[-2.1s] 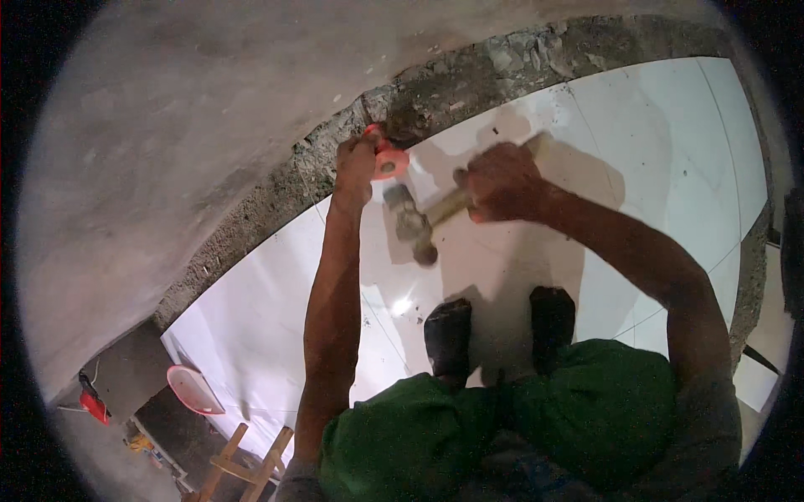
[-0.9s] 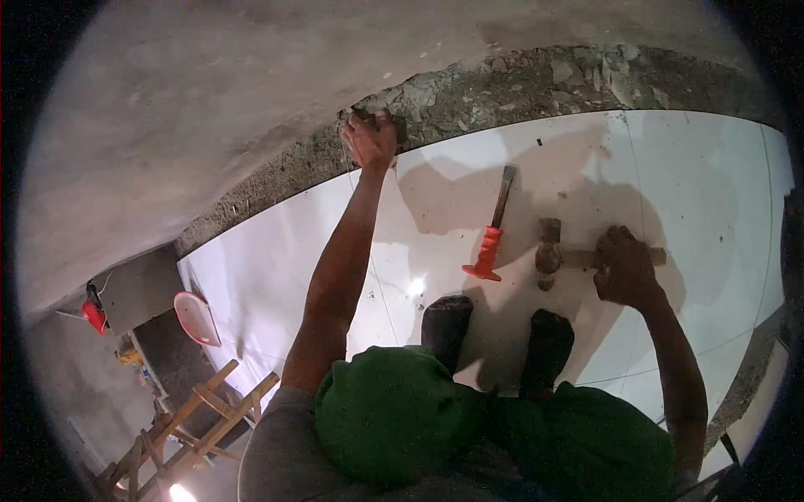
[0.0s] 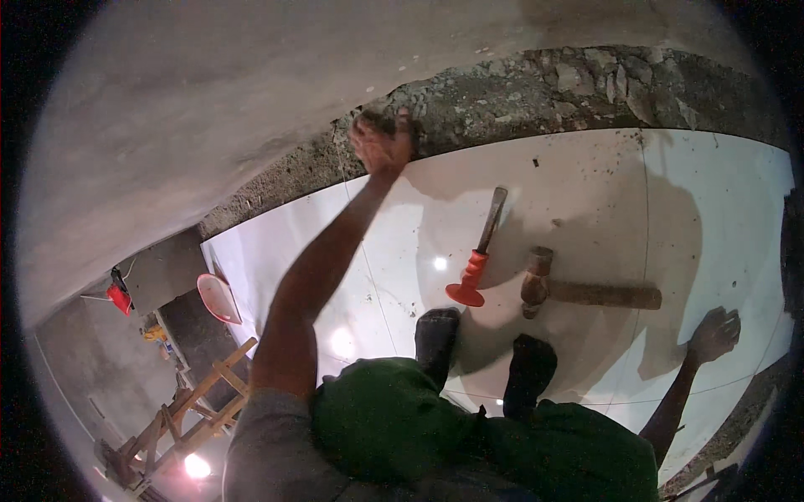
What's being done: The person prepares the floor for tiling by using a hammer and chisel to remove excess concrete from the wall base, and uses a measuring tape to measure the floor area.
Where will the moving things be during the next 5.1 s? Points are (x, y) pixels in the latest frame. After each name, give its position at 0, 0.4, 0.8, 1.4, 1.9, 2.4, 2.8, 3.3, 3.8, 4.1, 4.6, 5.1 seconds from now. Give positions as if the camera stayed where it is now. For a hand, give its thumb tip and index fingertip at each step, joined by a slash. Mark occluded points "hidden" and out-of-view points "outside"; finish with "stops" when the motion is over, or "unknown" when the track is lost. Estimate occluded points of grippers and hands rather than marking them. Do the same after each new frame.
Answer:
left hand: (408, 114)/(363, 110) (397, 117)/(350, 116) (393, 111)/(363, 111) (430, 93)/(400, 89) (455, 90)/(419, 84) (480, 93)/(450, 70) (383, 121)/(354, 114) (381, 123)/(345, 122) (413, 104)/(382, 99) (391, 117)/(368, 109) (516, 75)/(488, 66) (497, 113)/(453, 110)

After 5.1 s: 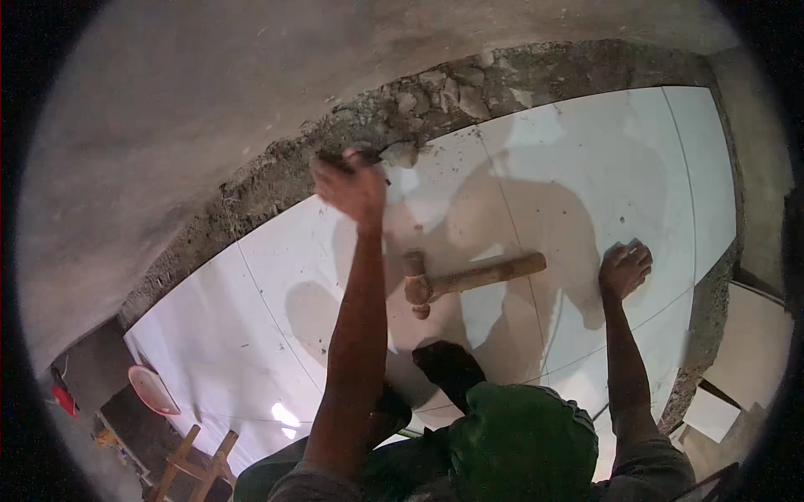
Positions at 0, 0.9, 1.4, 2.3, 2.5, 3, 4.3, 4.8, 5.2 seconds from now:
ball-peen hammer with wooden handle: (462, 281) (462, 281) (459, 280) (396, 314) (324, 310) (186, 266) (276, 274) (293, 263) (295, 283)
chisel with orange grip: (356, 280) (356, 280) (356, 280) (250, 231) (244, 209) (243, 179) (266, 204) (265, 192) (261, 193)
left hand: (347, 152)/(314, 159) (361, 192)/(362, 179) (334, 297)/(323, 290) (252, 229)/(265, 224) (242, 206)/(251, 205) (227, 185)/(228, 173) (257, 214)/(254, 209) (258, 211)/(269, 209) (243, 208)/(248, 207)
right hand: (623, 244)/(639, 241) (624, 239)/(637, 237) (507, 276)/(505, 246) (426, 314)/(434, 298) (362, 307)/(362, 292) (237, 254)/(237, 258) (298, 279)/(306, 278) (318, 258)/(318, 237) (321, 286)/(317, 257)

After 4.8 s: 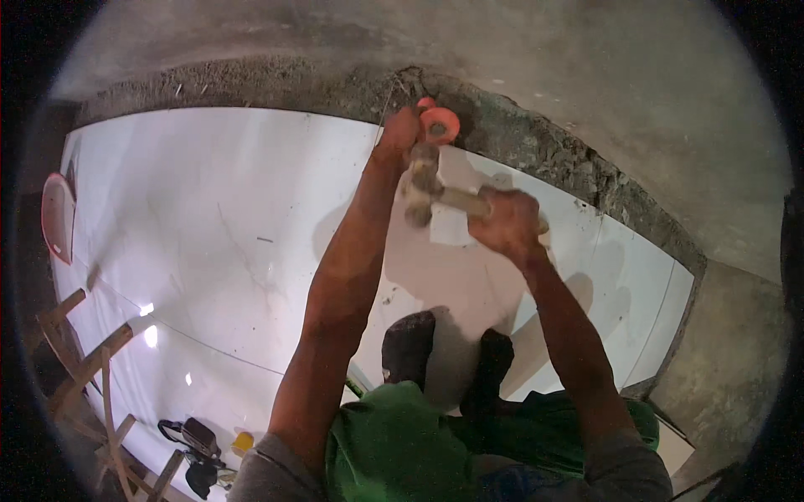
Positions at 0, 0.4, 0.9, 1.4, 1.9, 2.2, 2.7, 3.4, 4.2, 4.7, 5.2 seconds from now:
ball-peen hammer with wooden handle: (457, 201) (472, 224) (474, 181) (469, 155) (488, 198) (492, 200) (480, 210) (540, 285) (549, 283) (555, 293) (555, 293)
chisel with orange grip: (431, 112) (430, 108) (431, 95) (438, 88) (433, 113) (442, 115) (447, 119) (479, 246) (488, 255) stops
green measuring tape: (356, 388) (356, 388) (356, 388) (356, 388) (356, 388) (356, 388) (356, 388) (355, 385) (355, 382) (383, 217) (398, 215)
left hand: (428, 123)/(435, 131) (420, 107)/(426, 111) (417, 97)/(428, 98) (433, 90)/(446, 90) (437, 112)/(446, 112) (447, 120)/(456, 117) (448, 121)/(454, 132) (465, 264)/(465, 248) (365, 386)/(360, 386) (379, 201)/(376, 207) (401, 130)/(402, 132)
right hand: (480, 216)/(489, 199) (484, 243)/(495, 217) (480, 194)/(488, 178) (485, 179)/(491, 170) (499, 222)/(508, 212) (501, 223)/(512, 218) (498, 231)/(506, 218) (556, 291)/(556, 271) (569, 286)/(566, 270) (568, 300)/(570, 282) (568, 299)/(573, 280)

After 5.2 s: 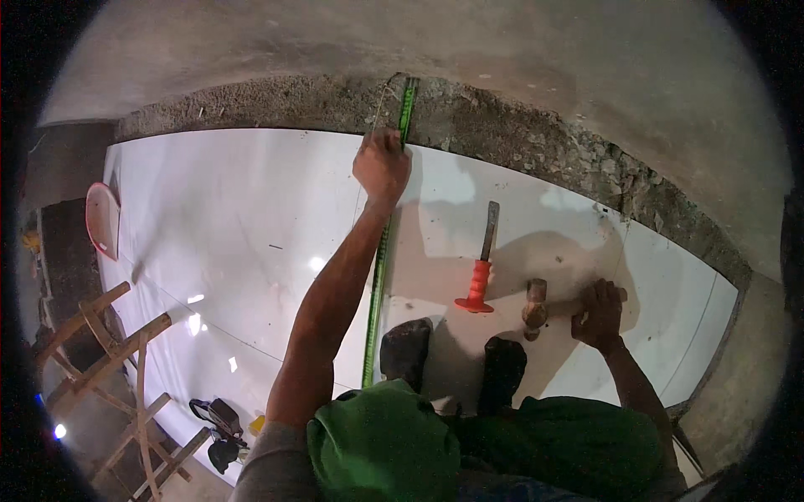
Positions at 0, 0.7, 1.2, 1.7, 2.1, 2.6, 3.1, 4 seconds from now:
green measuring tape: (387, 226) (391, 208) (397, 209) (399, 221) (401, 221) (403, 217) (404, 220) (407, 201)
left hand: (390, 139)/(392, 140) (386, 184)/(380, 179) (392, 178)/(386, 179) (389, 173)/(386, 173) stops

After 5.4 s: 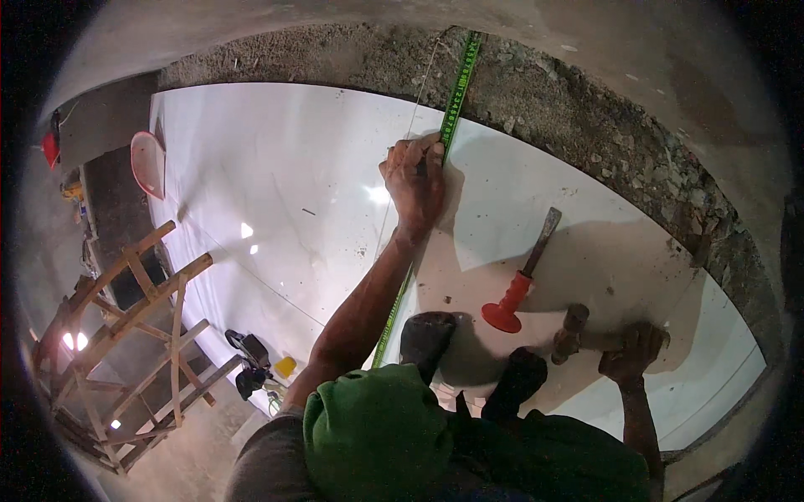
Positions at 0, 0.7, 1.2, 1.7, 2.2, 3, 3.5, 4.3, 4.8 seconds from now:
green measuring tape: (428, 216) (429, 220) (429, 222) (424, 220) (412, 214) (401, 219) (400, 223) (403, 219) (400, 215)
left hand: (438, 148)/(439, 140) (442, 160)/(451, 127) (441, 160)/(450, 125) (438, 153)/(441, 128) (426, 148)/(422, 146) (414, 195)/(403, 200) (410, 194)/(399, 200) stops
right hand: (617, 340)/(630, 330) (618, 340)/(634, 322) (618, 340)/(633, 328) (614, 341)/(631, 325) (608, 335)/(627, 307) (721, 239)/(737, 228) (692, 203)/(704, 189) (728, 236)/(741, 235) (698, 202)/(722, 198)

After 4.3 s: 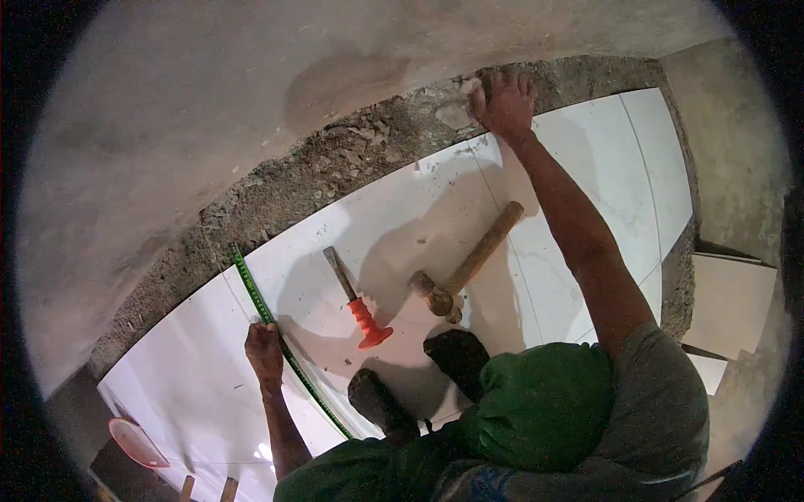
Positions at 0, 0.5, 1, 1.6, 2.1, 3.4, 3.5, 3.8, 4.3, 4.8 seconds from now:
green measuring tape: (283, 345) (278, 344) (278, 346) (280, 344) (283, 347) (313, 342) (298, 343) (374, 346) hidden hidden
left hand: (270, 326)/(270, 336) (268, 326)/(268, 338) (267, 328)/(267, 336) (270, 327)/(270, 338) (270, 326)/(268, 338) (317, 337)/(313, 347) (303, 333)/(292, 339) (416, 128)/(385, 112) (468, 193)/(464, 166) (273, 303)/(272, 297)
right hand: (472, 96)/(481, 79) (427, 115)/(440, 87) (433, 125)/(428, 101) (485, 99)/(484, 80) (499, 108)/(479, 81) (455, 286)/(455, 274) (420, 308)/(419, 287) (409, 357)/(380, 319) unknown

